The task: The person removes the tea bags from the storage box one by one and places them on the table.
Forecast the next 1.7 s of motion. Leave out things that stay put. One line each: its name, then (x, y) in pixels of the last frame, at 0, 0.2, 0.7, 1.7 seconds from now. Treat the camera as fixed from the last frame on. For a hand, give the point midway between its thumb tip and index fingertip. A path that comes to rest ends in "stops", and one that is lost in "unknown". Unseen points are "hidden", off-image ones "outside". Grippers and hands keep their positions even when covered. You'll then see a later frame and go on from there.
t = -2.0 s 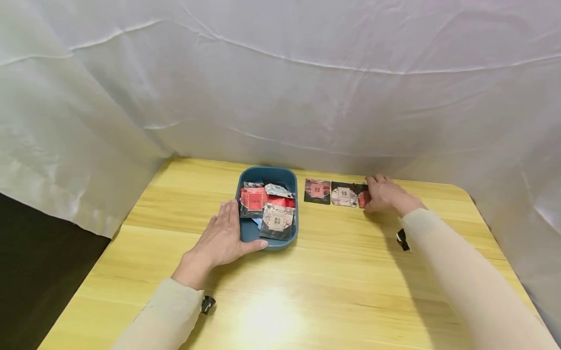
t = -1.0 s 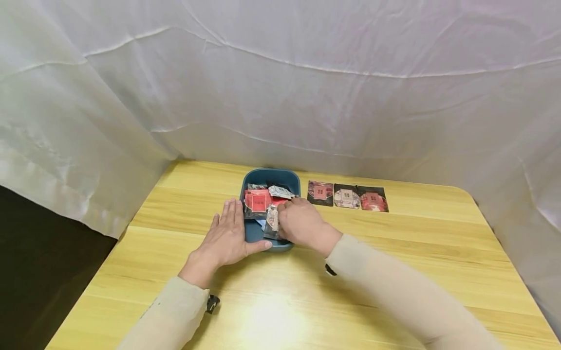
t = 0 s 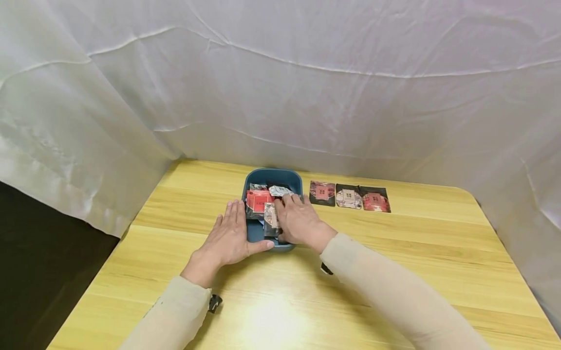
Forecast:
beige and black tea bag: (274, 220) (273, 219) (272, 218) (281, 204)
right hand: (277, 220) (277, 220) (276, 217) (283, 209)

